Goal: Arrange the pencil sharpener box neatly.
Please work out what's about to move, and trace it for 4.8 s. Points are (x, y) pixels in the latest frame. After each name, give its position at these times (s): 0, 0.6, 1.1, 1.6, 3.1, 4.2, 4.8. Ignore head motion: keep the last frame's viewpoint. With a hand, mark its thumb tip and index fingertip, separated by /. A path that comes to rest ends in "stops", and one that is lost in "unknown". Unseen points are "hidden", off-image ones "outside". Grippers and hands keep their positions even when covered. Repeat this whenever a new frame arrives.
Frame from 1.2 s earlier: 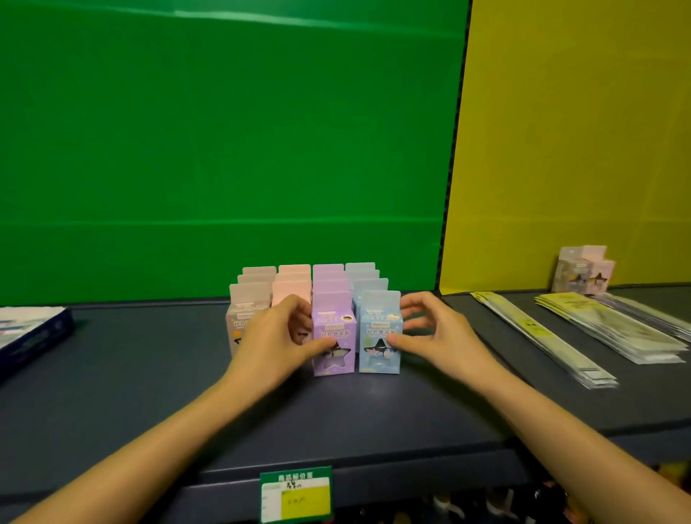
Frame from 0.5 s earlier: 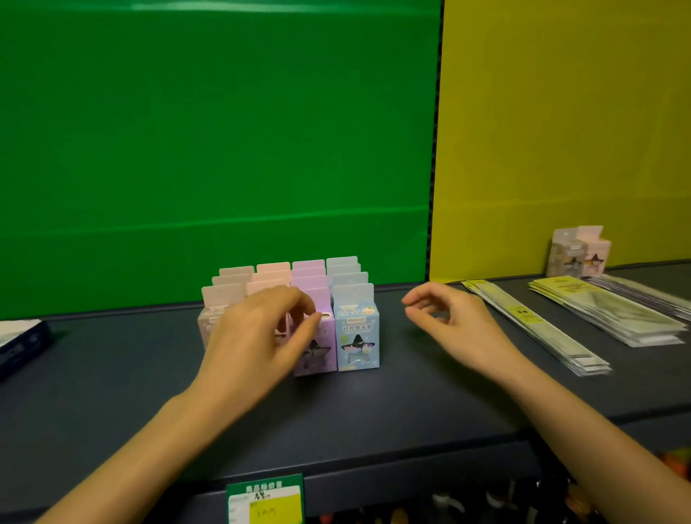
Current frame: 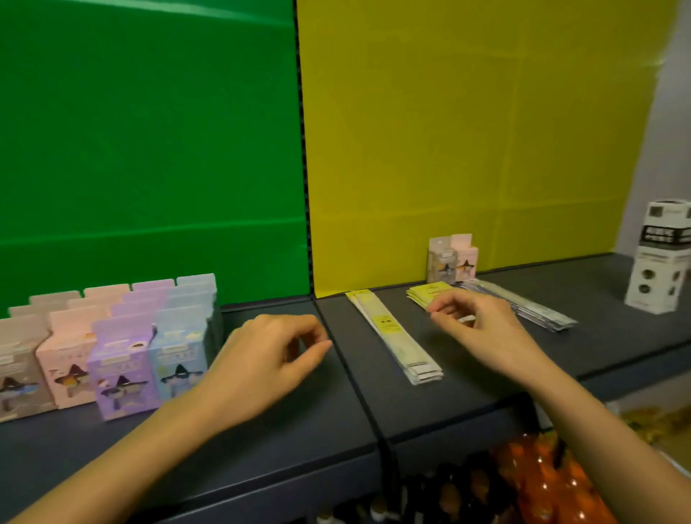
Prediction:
grey pencil sharpener box: (442, 263) (442, 263) (447, 263) (446, 241) outside outside outside
pink pencil sharpener box: (464, 259) (464, 259) (469, 259) (478, 238) (8, 428) outside outside
left hand: (332, 341)/(325, 344) (462, 273)/(442, 259) (457, 261)/(426, 235) (450, 245)/(434, 229) outside outside outside/(35, 341)
right hand: (429, 313)/(425, 313) (538, 268)/(532, 261) (478, 257)/(476, 227) (480, 237)/(479, 218) (16, 414)/(37, 347) (92, 307)/(119, 274) (209, 291)/(173, 308)

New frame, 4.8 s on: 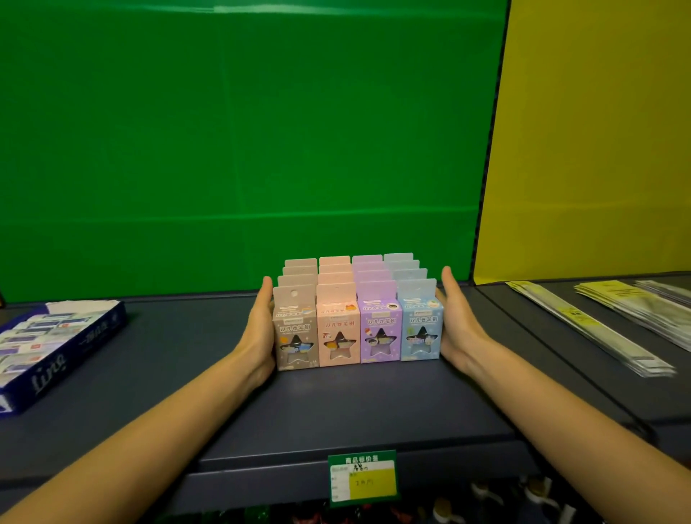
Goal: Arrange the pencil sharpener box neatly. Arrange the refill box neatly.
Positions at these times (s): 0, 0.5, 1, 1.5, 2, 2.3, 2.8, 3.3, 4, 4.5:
left hand: (275, 277)/(314, 294) (264, 277)/(297, 291) (388, 352)/(388, 342) outside/(667, 472) outside outside outside outside outside outside
right hand: (441, 267)/(399, 280) (445, 270)/(414, 282) outside/(676, 365) outside outside outside outside outside outside outside

